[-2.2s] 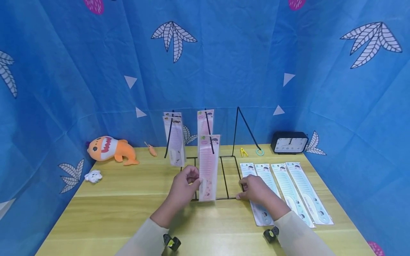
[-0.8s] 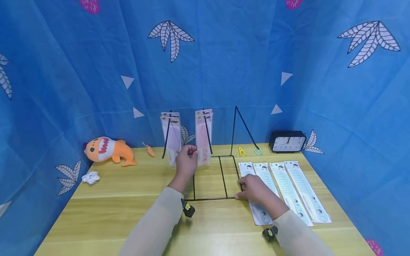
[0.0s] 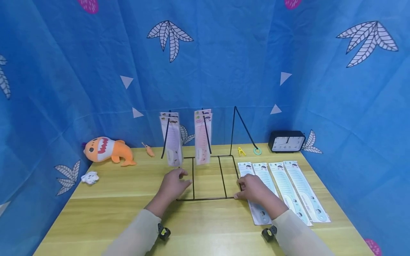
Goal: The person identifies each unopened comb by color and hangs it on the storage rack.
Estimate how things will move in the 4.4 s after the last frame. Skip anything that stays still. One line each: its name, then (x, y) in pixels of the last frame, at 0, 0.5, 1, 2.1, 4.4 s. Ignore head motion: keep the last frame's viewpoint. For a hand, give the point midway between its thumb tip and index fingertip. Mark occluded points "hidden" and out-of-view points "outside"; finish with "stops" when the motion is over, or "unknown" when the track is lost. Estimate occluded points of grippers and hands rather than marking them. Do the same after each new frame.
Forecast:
left hand: (191, 176) (184, 188) stops

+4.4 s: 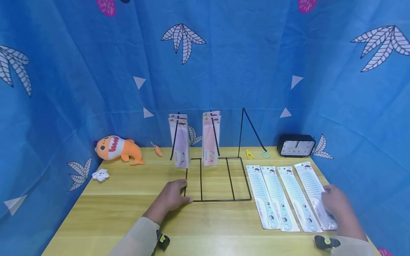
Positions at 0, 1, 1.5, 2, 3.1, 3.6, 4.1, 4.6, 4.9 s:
packaged light blue comb: hidden (292, 162) (268, 174) (260, 175) (248, 153) (244, 142) (241, 137) stops

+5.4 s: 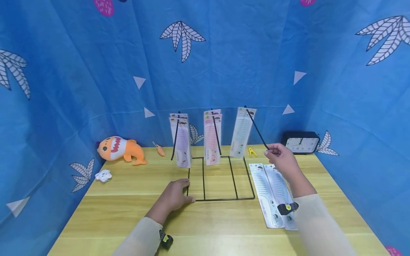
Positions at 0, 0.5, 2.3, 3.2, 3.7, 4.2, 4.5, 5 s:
packaged light blue comb: (298, 183) (301, 196) (317, 189) (288, 167) (262, 174) (257, 173) (254, 166) (248, 150)
right hand: (266, 150) (296, 184) (326, 179) (289, 170) (268, 176) (265, 174) (262, 169) (256, 151)

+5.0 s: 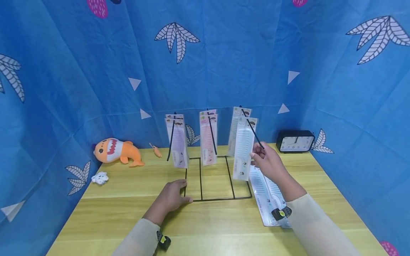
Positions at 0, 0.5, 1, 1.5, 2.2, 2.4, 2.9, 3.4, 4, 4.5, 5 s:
packaged light blue comb: (244, 149) (242, 140) (241, 138) stops
packaged light blue comb: (277, 193) (277, 193) (277, 193) (277, 193) (281, 194) (280, 194) (287, 193) (293, 193) (296, 176) (296, 160) (275, 169)
right hand: (252, 151) (250, 142) (249, 140) (257, 142) (281, 187) (283, 189) (290, 191) (297, 193) (301, 174) (289, 169) (274, 176)

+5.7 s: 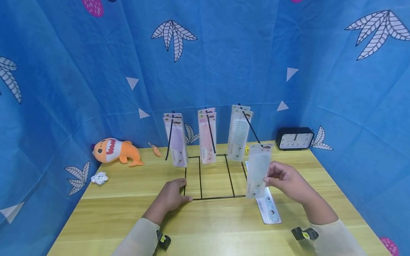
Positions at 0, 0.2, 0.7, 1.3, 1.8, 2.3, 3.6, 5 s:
packaged light blue comb: (258, 171) (257, 170) (251, 161) (243, 144) (242, 141) (242, 140) (241, 136) (241, 136)
packaged light blue comb: (266, 198) (266, 198) (266, 198) (266, 198) (266, 198) (266, 198) (263, 191) (282, 174)
right hand: (264, 176) (263, 175) (258, 165) (251, 150) (249, 148) (249, 147) (265, 188) (286, 173)

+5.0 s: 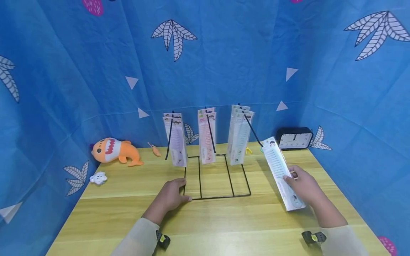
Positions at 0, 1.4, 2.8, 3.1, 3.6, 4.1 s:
packaged light blue comb: (282, 174) (258, 172) (244, 147) (243, 145) (243, 144) hidden
right hand: (285, 173) (258, 176) (249, 153) (249, 151) (248, 149) unknown

